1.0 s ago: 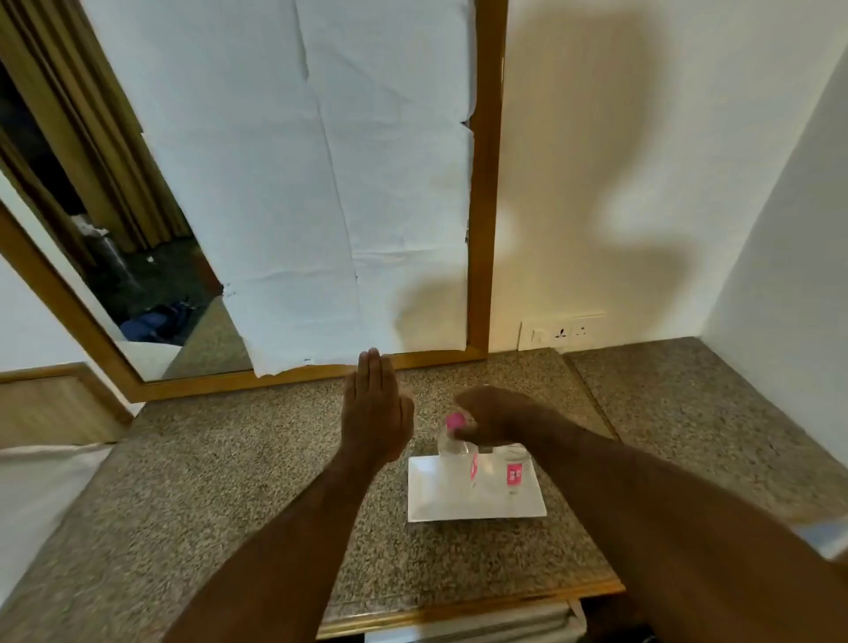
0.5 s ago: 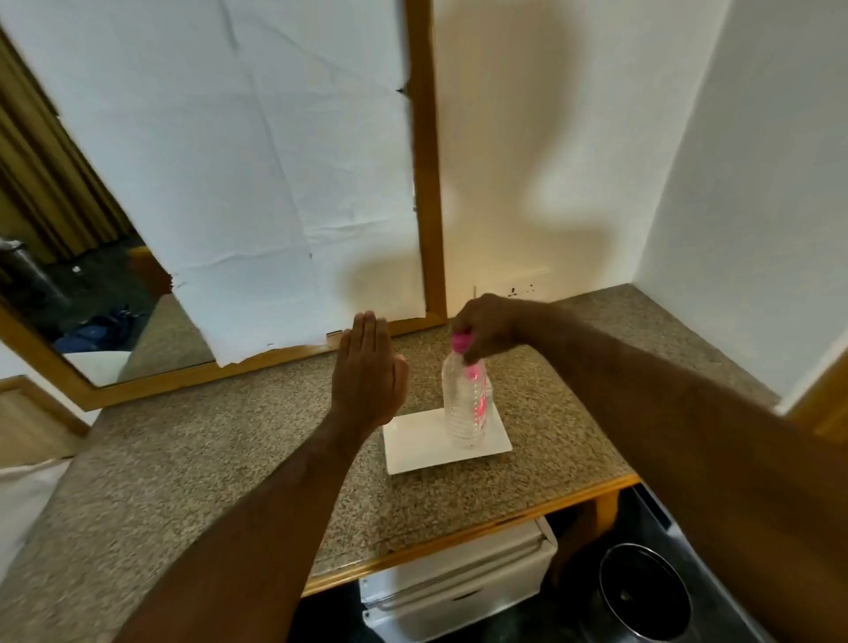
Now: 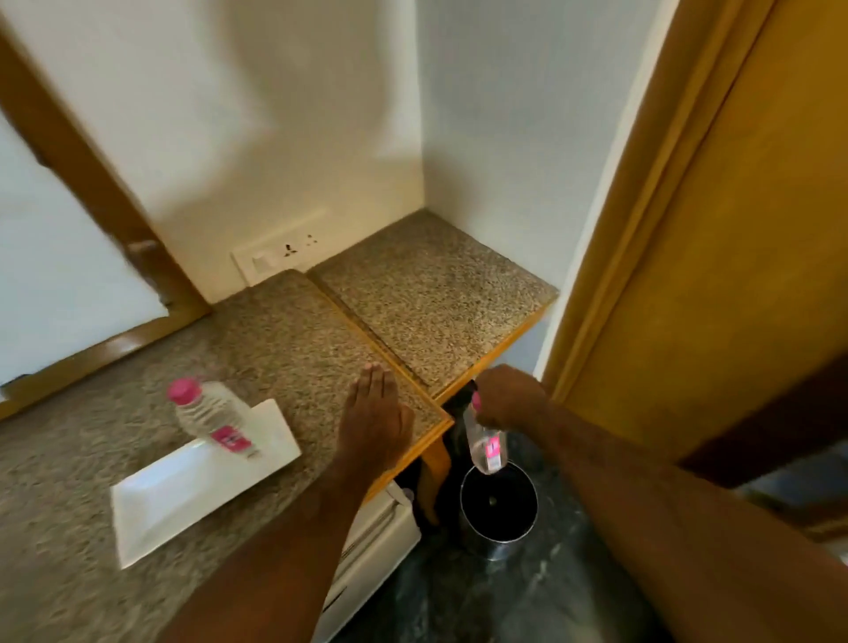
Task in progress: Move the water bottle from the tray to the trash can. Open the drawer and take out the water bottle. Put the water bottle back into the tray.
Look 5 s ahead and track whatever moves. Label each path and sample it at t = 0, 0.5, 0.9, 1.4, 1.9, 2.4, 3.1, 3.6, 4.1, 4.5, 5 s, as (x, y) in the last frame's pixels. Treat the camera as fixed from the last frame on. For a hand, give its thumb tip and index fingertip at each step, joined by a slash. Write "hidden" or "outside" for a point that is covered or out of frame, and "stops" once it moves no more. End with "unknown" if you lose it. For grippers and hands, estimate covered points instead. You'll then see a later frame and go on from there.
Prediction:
clear water bottle with pink cap: (485, 435) (493, 507) (477, 497) stops
white mini fridge door: (372, 562) (372, 562) (372, 562) (345, 579) (352, 604) (433, 641) (499, 570) (500, 580) (500, 580) (500, 580) outside
clear water bottle with pink cap: hidden hidden hidden hidden hidden (387, 587) (436, 583) (437, 586) (439, 591) (493, 532) (454, 576)
clear water bottle with pink cap: hidden hidden hidden hidden hidden (398, 611) (398, 611) (430, 613) (467, 616) (539, 564) (504, 628)
left hand: (401, 407)/(385, 377) (404, 399)/(385, 374) (341, 583)/(338, 540) outside outside outside/(353, 631) (424, 580)/(431, 564) (427, 577)/(430, 572) (434, 584)/(433, 566) (484, 533)/(484, 513) (443, 577)/(437, 562)
right hand: (478, 408)/(488, 402) (497, 497)/(503, 491) (401, 558)/(402, 554) (313, 628)/(315, 597) outside/(331, 618) outside (495, 599)/(515, 570) (446, 588)/(450, 560) (475, 620)/(476, 595) (550, 569)/(543, 548) (512, 620)/(508, 597)

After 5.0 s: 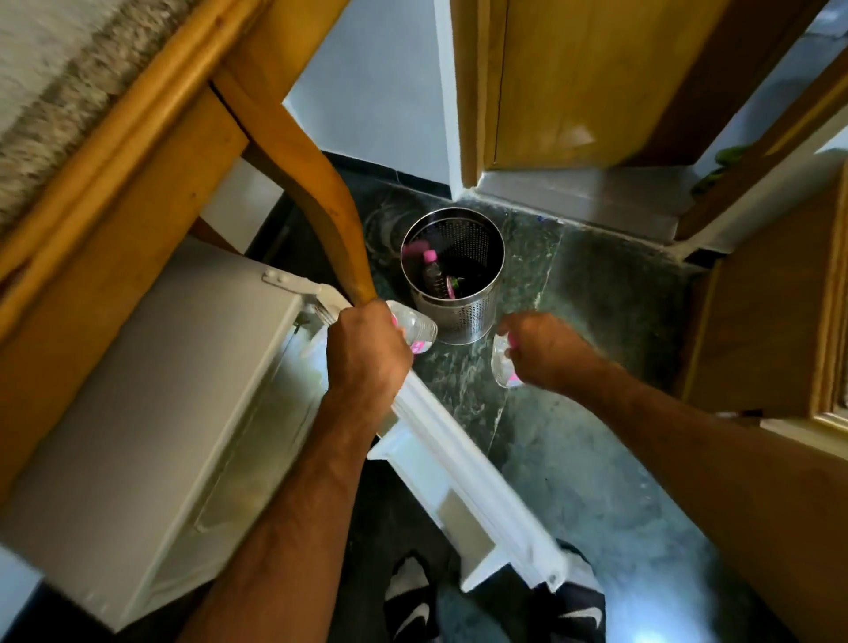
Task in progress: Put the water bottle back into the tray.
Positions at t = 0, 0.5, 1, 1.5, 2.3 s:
white mini fridge door: (444, 457) (259, 506) hidden hidden hidden
clear water bottle with pink cap: (412, 327) (307, 424) outside hidden hidden
clear water bottle with pink cap: (505, 362) (408, 377) (164, 367) hidden hidden
left hand: (397, 336)/(382, 323) (290, 425)/(263, 419) outside unknown
right hand: (513, 349)/(499, 328) (409, 369)/(399, 353) (74, 317)/(56, 278) unknown

